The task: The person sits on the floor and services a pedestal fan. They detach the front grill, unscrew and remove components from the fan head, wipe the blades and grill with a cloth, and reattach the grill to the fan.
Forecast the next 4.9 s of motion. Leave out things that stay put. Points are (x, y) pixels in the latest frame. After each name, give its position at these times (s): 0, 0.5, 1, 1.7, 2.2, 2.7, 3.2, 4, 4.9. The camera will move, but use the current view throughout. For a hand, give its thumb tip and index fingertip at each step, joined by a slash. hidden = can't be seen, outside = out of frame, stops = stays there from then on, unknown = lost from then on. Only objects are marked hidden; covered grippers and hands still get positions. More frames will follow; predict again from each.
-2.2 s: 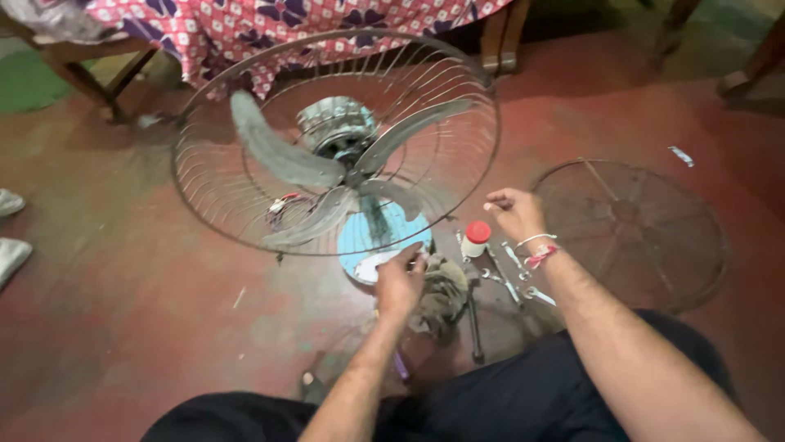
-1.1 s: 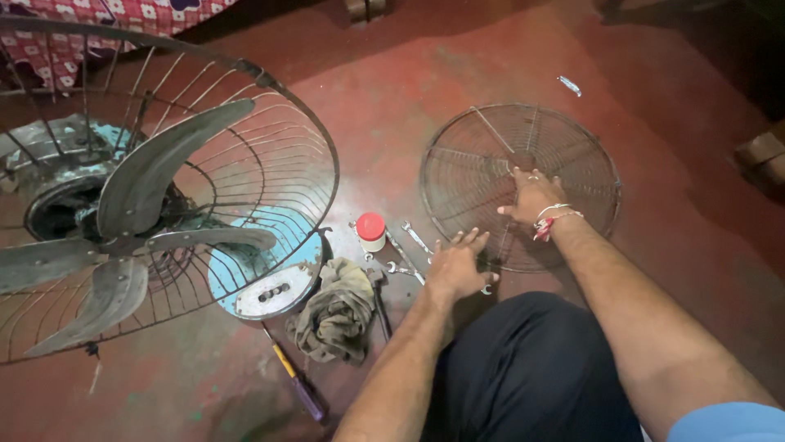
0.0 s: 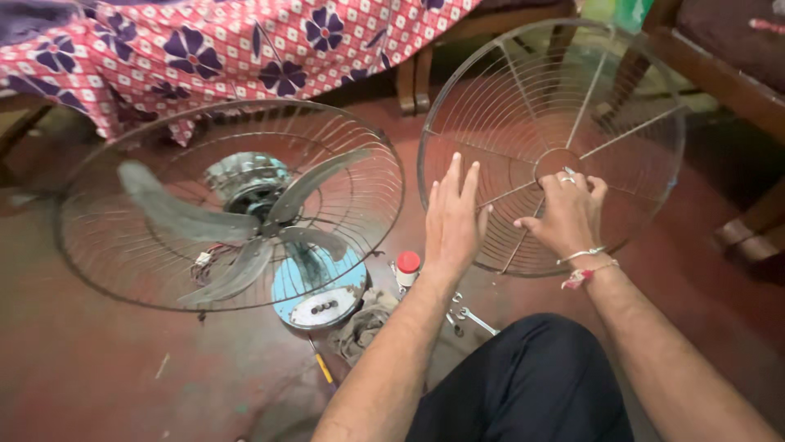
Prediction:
round wire front fan grill: (552, 150) (567, 153) (419, 203) (185, 278) (123, 272) (132, 265) (138, 263) (122, 258) (112, 249)
left hand: (489, 209)/(473, 161) (425, 165)/(382, 115) (289, 179)/(290, 188) (92, 237)/(123, 260) (63, 228)/(97, 251) (67, 221)/(102, 244) (50, 211)/(47, 218) (67, 194)/(44, 179) (62, 190)/(23, 169)
right hand: (516, 224)/(540, 186) (513, 240)/(547, 197) (416, 287)/(444, 245) (241, 183)/(257, 134) (207, 136)/(225, 101) (174, 227)/(183, 153) (179, 174)/(205, 165) (172, 178)/(194, 169) (176, 174)/(204, 163)

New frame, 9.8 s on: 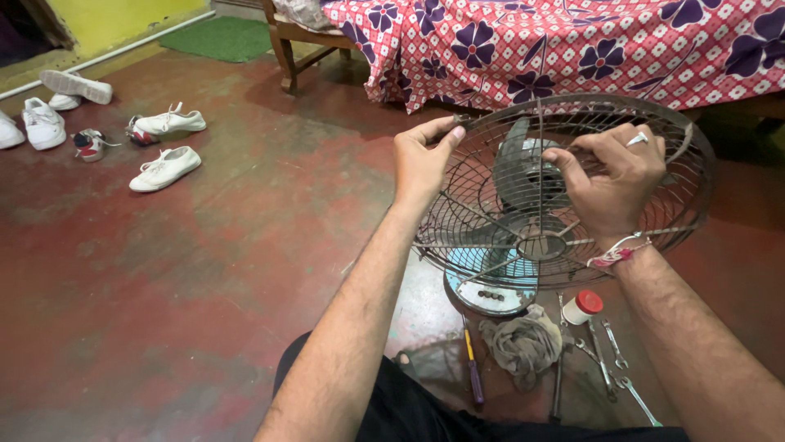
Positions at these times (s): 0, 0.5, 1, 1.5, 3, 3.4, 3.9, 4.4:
left hand: (460, 131)/(456, 120) (461, 129)/(459, 120) (458, 131)/(456, 122) (460, 133)/(458, 122) (460, 144)/(482, 105) (458, 145)/(489, 111) (466, 145)/(482, 113) (478, 143)/(478, 116)
right hand: (547, 156)/(576, 157) (545, 152)/(575, 153) (550, 108)/(555, 105) (549, 96)/(560, 102) (486, 127)/(514, 113) (490, 127)/(512, 117) (490, 116)/(510, 116) (504, 134)/(530, 77)

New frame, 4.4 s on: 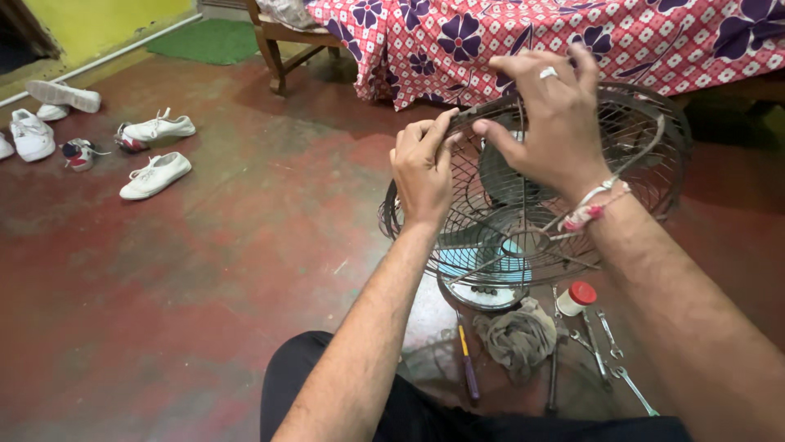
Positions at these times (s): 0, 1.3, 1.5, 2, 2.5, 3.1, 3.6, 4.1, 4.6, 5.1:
round wire front fan grill: (536, 187) (552, 197) (557, 194) (542, 194) (542, 198) (527, 196) (487, 187) (488, 192) (488, 198) (483, 198)
left hand: (455, 137)/(453, 109) (580, 187)/(607, 73) (571, 189)/(605, 82) (577, 199)/(607, 91) (574, 199)/(610, 99) (561, 202)/(601, 118) (571, 208)/(535, 129) (551, 305)/(541, 306) (547, 272)/(532, 274) (544, 272)/(538, 269)
right hand: (478, 126)/(500, 66) (620, 96)/(614, 80) (613, 109)/(616, 82) (681, 195)/(697, 180) (678, 211)/(666, 194) (584, 279)/(585, 261) (576, 275)/(577, 265) (581, 270)/(581, 261) (580, 263)/(580, 258) (569, 270)/(570, 281)

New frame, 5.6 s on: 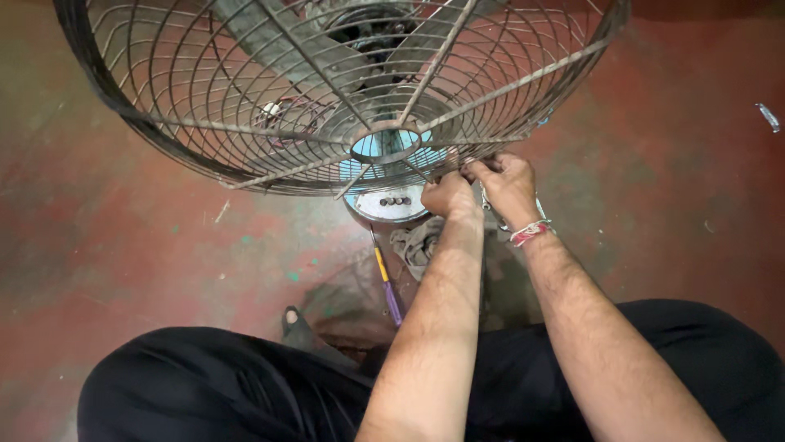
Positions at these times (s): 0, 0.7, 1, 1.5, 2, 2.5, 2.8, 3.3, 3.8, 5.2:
round wire front fan grill: (350, 76) (342, 74) (344, 72) (339, 73) (347, 69) (346, 71) (346, 71) (354, 67) (356, 65) (382, 55)
left hand: (453, 162)/(446, 156) (455, 167)/(450, 165) (454, 161)/(450, 163) (458, 164)/(450, 158) (458, 160)/(467, 157) (446, 155)/(464, 161) (450, 149)/(465, 155) (450, 157)/(467, 158) (452, 150)/(462, 159) outside
right hand: (472, 163)/(471, 164) (481, 165)/(485, 163) (476, 160)/(483, 157) (470, 154)/(472, 159) (479, 150)/(489, 161) (481, 144)/(485, 160) (482, 140)/(490, 161) (481, 144)/(482, 159) (480, 140)/(490, 156) outside

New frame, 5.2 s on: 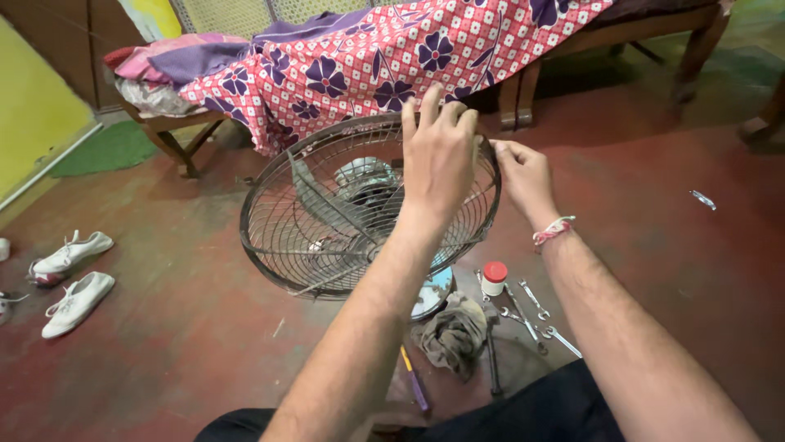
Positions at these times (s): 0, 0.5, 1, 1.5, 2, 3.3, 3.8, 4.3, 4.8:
left hand: (474, 137)/(470, 117) (473, 133)/(466, 129) (472, 131)/(462, 125) (460, 127)/(460, 127) (462, 129)/(460, 129) (463, 135)/(460, 130) (467, 136)/(461, 132) (389, 223)/(394, 190) (255, 196)/(241, 180)
right hand: (498, 143)/(487, 143) (497, 126)/(492, 129) (485, 150)/(487, 132) (487, 153)/(488, 138) (485, 162)/(490, 138) (480, 155)/(484, 145) (484, 157)/(485, 140) (412, 189)/(423, 152) (293, 187)/(286, 163)

